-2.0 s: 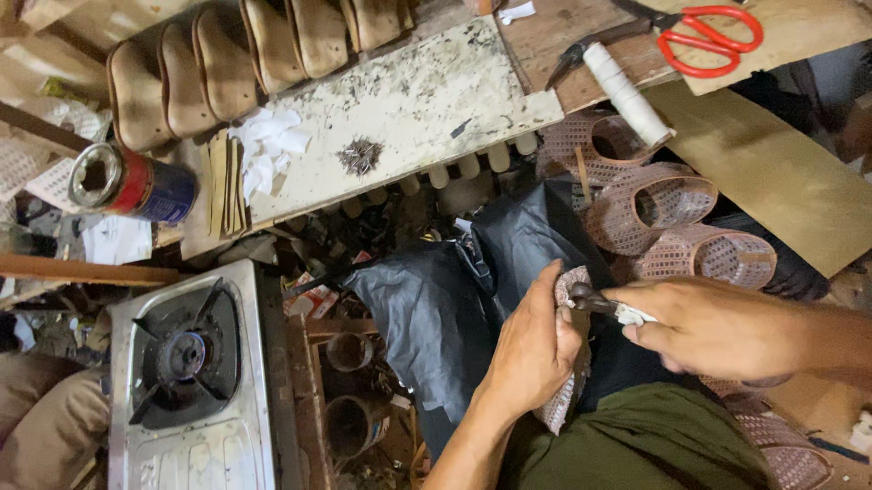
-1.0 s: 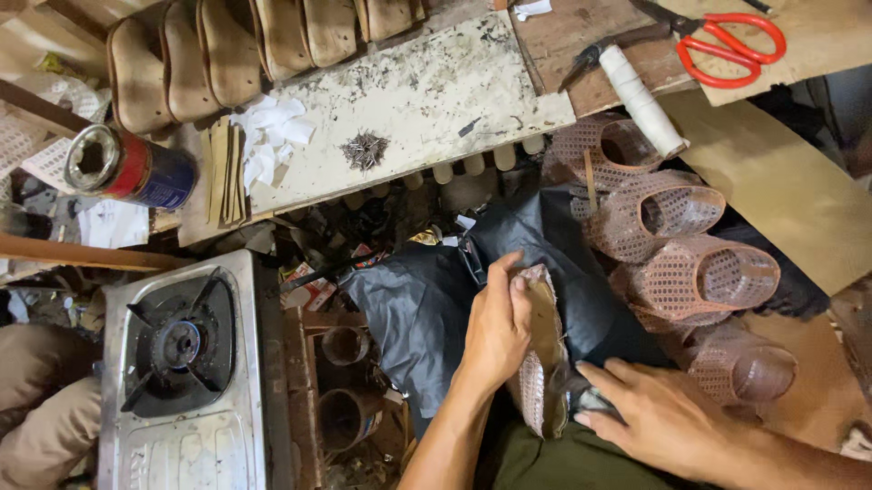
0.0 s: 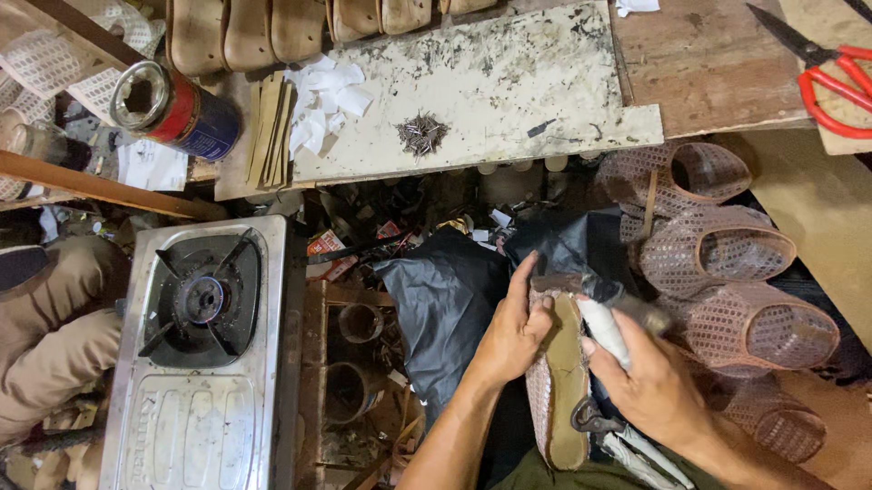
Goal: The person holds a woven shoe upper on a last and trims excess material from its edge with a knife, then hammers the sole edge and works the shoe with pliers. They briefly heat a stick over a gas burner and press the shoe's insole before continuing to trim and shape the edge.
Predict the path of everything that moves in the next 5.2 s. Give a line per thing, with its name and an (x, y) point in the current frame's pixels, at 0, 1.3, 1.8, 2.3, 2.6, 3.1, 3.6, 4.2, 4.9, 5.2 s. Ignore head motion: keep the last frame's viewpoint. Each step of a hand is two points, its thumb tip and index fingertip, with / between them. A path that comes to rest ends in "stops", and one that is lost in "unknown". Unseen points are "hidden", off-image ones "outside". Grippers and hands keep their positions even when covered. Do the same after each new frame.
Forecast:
pink woven shoe on a last: (563, 373) (544, 370) (541, 371) (546, 371) (545, 376) (526, 427) (532, 382) (541, 389) (560, 417) (577, 437)
pincers with white-wrapped handles: (627, 442) (627, 442) (627, 442) (627, 442) (627, 442) (627, 442) (627, 442) (608, 442) (721, 441) (666, 405)
hammer with white-wrapped handle: (609, 331) (714, 410) (613, 370) (601, 302) (681, 139) (709, 137) stops
left hand: (548, 306)/(532, 253) (478, 265)/(544, 261) (466, 268)/(531, 254) (473, 266)/(532, 251) (494, 275)/(535, 257) (540, 361)/(541, 335) (589, 438)/(542, 423) (537, 322)/(504, 273) (554, 370)/(547, 323) (584, 414)/(564, 354)
right hand: (601, 357)/(604, 323) (611, 393)/(601, 347) (580, 383)/(579, 340) (592, 342)/(600, 308) (671, 184)/(685, 136) (607, 300)/(610, 264) (614, 400)/(584, 391) (607, 465)/(615, 421) (753, 460)/(699, 414) (666, 462)/(642, 432)

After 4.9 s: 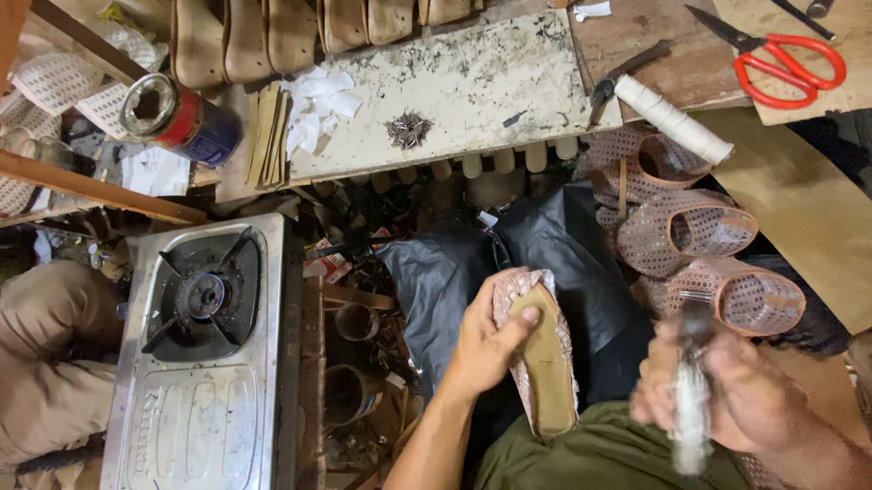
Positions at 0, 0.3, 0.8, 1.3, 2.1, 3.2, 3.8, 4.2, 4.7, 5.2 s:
pink woven shoe on a last: (541, 354) (554, 360) (609, 354) (548, 349) (488, 322) (476, 349) (486, 337) (488, 339) (484, 342) (495, 346)
pincers with white-wrapped handles: (692, 381) (645, 361) (694, 361) (628, 351) (544, 352) (556, 359) (543, 363) (569, 379) (537, 390) (566, 375)
left hand: (533, 310)/(526, 275) (559, 337)/(540, 291) (622, 371)/(600, 311) (567, 357)/(539, 303) (458, 336)/(467, 292) (465, 359)/(459, 311) (470, 373)/(465, 315) (494, 386)/(481, 332) (469, 381)/(462, 334) (491, 404)/(473, 349)
right hand: (705, 364)/(659, 333) (638, 387)/(617, 368) (717, 382)/(715, 377) (631, 381)/(606, 326) (557, 364)/(515, 309) (560, 386)/(527, 322) (549, 380)/(496, 321) (569, 414)/(522, 353) (543, 412)/(513, 352) (569, 417)/(544, 390)

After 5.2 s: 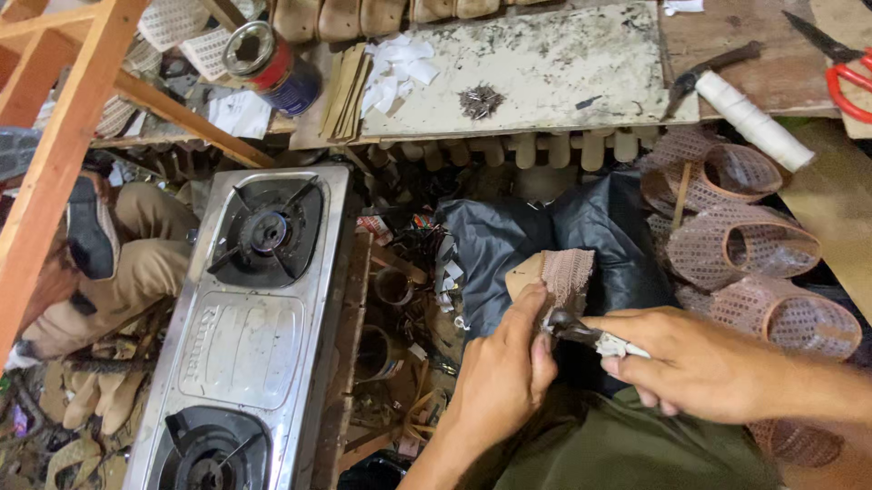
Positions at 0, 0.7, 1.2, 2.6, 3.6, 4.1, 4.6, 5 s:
pink woven shoe on a last: (555, 289) (546, 289) (549, 287) (543, 280) (520, 292) (542, 328) (530, 300) (575, 301)
pincers with white-wrapped handles: (608, 343) (588, 363) (599, 350) (632, 355) (611, 336) (521, 101) (565, 80) (568, 81)
hammer with white-wrapped handle: (741, 113) (741, 113) (741, 113) (741, 113) (741, 113) (741, 113) (741, 113) (719, 89)
left hand: (542, 341)/(533, 288) (520, 335)/(523, 294) (527, 345)/(529, 296) (499, 313)/(505, 275) (457, 297)/(476, 277) (516, 276)/(510, 259) (506, 259)/(490, 240) (530, 200)/(565, 211)
right hand: (612, 371)/(587, 347) (581, 378)/(553, 336) (591, 371)/(575, 362) (569, 339)/(568, 329) (593, 338)/(581, 321) (514, 103)/(502, 82) (545, 93)/(546, 55) (685, 88)/(708, 58)

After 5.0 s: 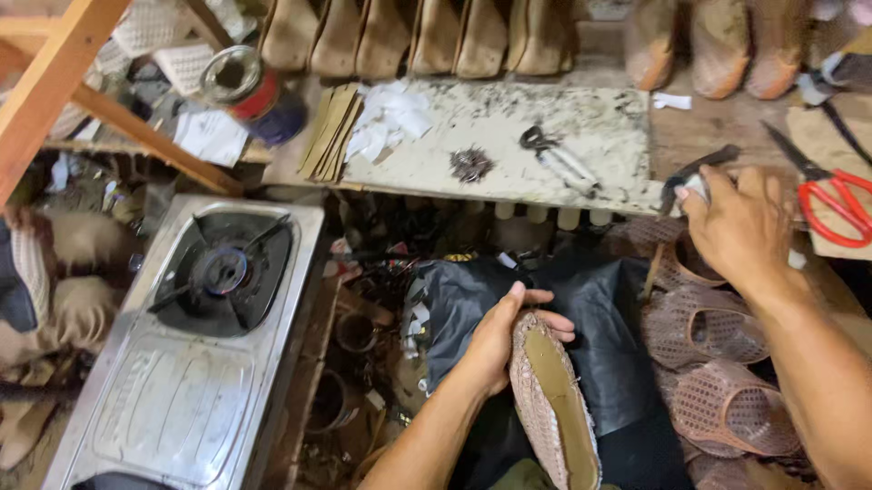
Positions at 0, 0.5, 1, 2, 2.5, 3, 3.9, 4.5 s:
pink woven shoe on a last: (555, 403) (546, 384) (553, 388) (551, 395) (551, 393) (550, 404) (555, 375) (584, 469)
hammer with white-wrapped handle: (700, 188) (820, 260) (809, 433) (612, 357) (732, 460) (712, 219) (778, 215) (778, 215)
left hand: (516, 288)/(550, 299) (526, 259)/(562, 294) (543, 269)/(572, 300) (542, 265)/(569, 297) (542, 270)/(571, 300) (545, 280)/(571, 301) (452, 327)/(496, 304) (599, 445)/(591, 367)
right hand: (678, 198)/(702, 172) (784, 273)/(805, 250) (727, 422)/(709, 404) (606, 385)/(610, 362) (680, 465)/(670, 456) (694, 244)/(726, 197) (627, 466)/(641, 396) (608, 425)/(602, 371)

